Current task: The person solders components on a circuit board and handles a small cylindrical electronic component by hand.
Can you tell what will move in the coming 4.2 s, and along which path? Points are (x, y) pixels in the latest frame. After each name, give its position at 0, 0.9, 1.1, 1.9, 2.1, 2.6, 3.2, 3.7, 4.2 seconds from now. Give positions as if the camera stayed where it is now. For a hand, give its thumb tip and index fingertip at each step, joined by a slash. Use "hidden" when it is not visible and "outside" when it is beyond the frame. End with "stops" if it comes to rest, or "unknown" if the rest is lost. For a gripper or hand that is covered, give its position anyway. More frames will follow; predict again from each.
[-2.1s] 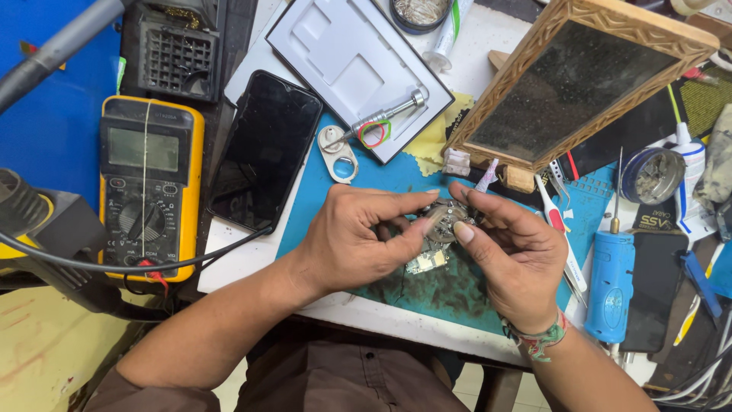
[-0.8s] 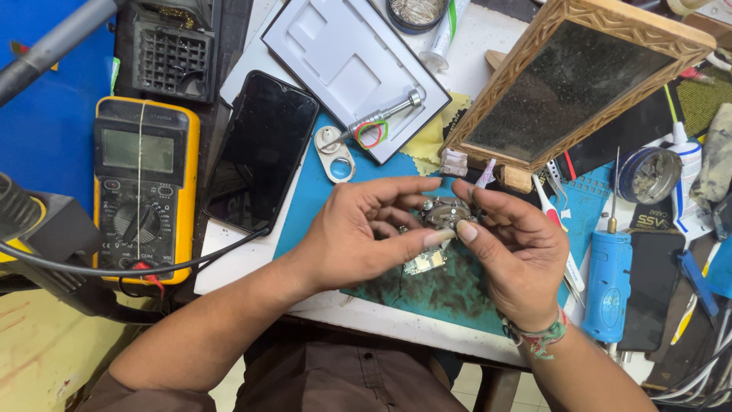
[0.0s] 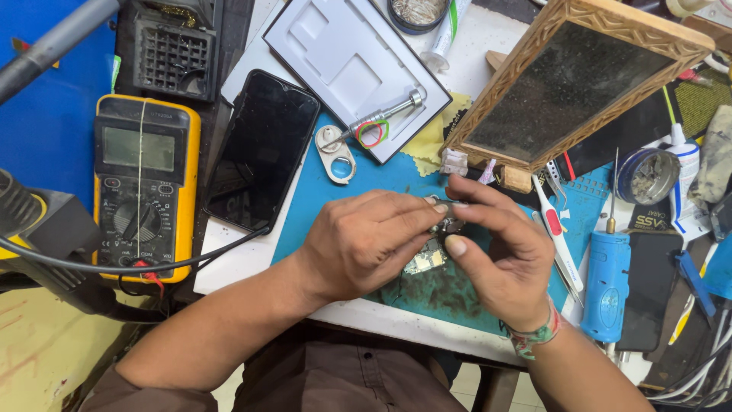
round metal component: (444, 220) (443, 218) (444, 219) (450, 220) (451, 220) (453, 222) (451, 223) (453, 225) (460, 227)
left hand: (426, 234)/(439, 208) (423, 232)/(436, 211) (424, 232)/(437, 210) (426, 235)/(440, 215) (428, 231)/(440, 216) (424, 237)/(439, 220) (428, 249)/(428, 237) (429, 247)/(435, 235) (431, 235)/(431, 218)
right hand: (453, 240)/(457, 208) (447, 236)/(457, 219) (444, 238)/(458, 220) (487, 213)/(477, 207) (482, 213)/(473, 206) (481, 219)/(457, 192) (474, 220)/(469, 195) (474, 224)/(477, 198) (481, 226)/(484, 199)

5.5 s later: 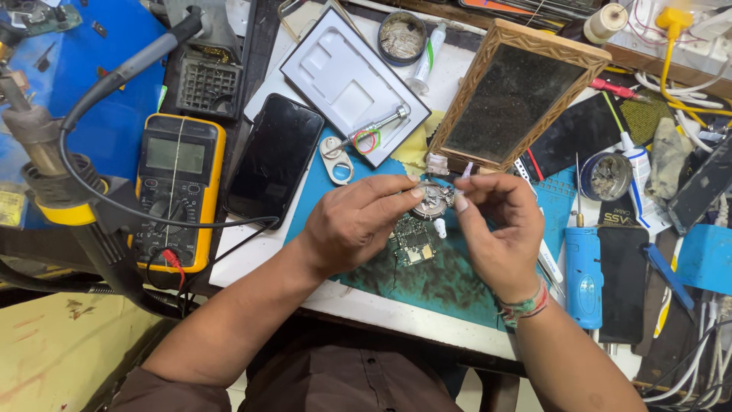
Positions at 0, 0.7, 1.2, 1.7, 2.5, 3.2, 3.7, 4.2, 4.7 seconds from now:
round metal component: (431, 200) (363, 253) outside hidden hidden hidden hidden hidden hidden
small green circuit board: (413, 243) (413, 243) (413, 243) (413, 243) (414, 227) stops
small blue screwdriver: hidden hidden hidden hidden (481, 195) (477, 184) (500, 206) (471, 232) (472, 233)
small pink crumpled tube: (467, 172) (467, 172) (467, 172) (467, 172) (467, 172) (451, 182) (468, 198) stops
left hand: (395, 208)/(419, 190) (304, 248)/(312, 245) outside (265, 306)/(232, 262) (405, 256)/(408, 207) (399, 251)/(411, 203) (387, 249)/(404, 204) (388, 249)/(410, 200) (388, 251)/(412, 198)
right hand: (459, 200)/(473, 183) (461, 220)/(474, 228) (439, 221)/(451, 221) (457, 219)/(460, 213) (484, 212)/(497, 203) (458, 190)/(495, 195) (492, 217)/(511, 216) (466, 242)/(466, 222) (465, 241)/(467, 226)

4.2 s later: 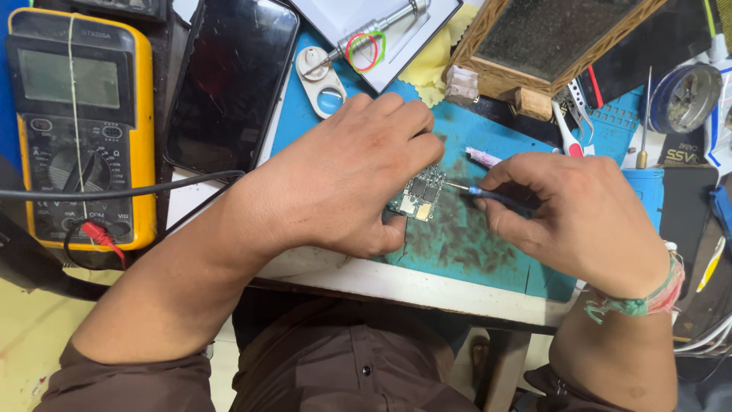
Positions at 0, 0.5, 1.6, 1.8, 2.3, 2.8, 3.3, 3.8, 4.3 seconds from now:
small green circuit board: (419, 193) (420, 194) (416, 206) (409, 218) (421, 227) (418, 224) (416, 224) (422, 229) (426, 229)
small blue screwdriver: (494, 197) (496, 197) (510, 149) stops
green soldering iron: hidden hidden hidden outside outside (705, 272) (535, 285) (517, 295) (516, 302)
left hand: (392, 223)/(422, 158) (393, 225)/(425, 156) (390, 230)/(424, 168) (383, 241)/(416, 181) (396, 252)/(434, 195) (393, 248)/(429, 190) (389, 248)/(430, 196) (396, 253)/(439, 204) (395, 254)/(445, 202)
right hand: (490, 210)/(490, 185) (489, 210)/(492, 190) outside outside outside outside (521, 273)/(529, 264) (499, 278)/(511, 270) (495, 283)/(509, 278)

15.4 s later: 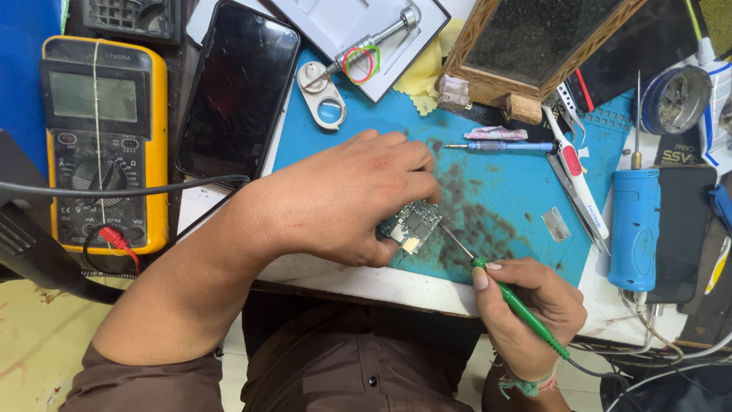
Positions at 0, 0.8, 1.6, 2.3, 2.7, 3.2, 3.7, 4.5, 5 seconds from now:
green soldering iron: (503, 291) (502, 292) (503, 292) (503, 293) (505, 290) (505, 288) (509, 290) (558, 300) (508, 292)
left hand: (392, 253)/(429, 203) (390, 252)/(430, 203) (392, 252)/(431, 204) (391, 251)/(431, 202) (391, 249)/(430, 201) (391, 249)/(433, 202) (393, 248)/(437, 202) (407, 259)/(453, 193) (399, 251)/(418, 202)
right hand: (481, 273)/(493, 266) (481, 274)/(493, 268) (483, 274)/(492, 269) (481, 276)/(493, 271) (484, 272)/(496, 264) (483, 271)/(494, 264) (487, 271)/(498, 266) (540, 278)/(548, 267) (486, 270)/(500, 267)

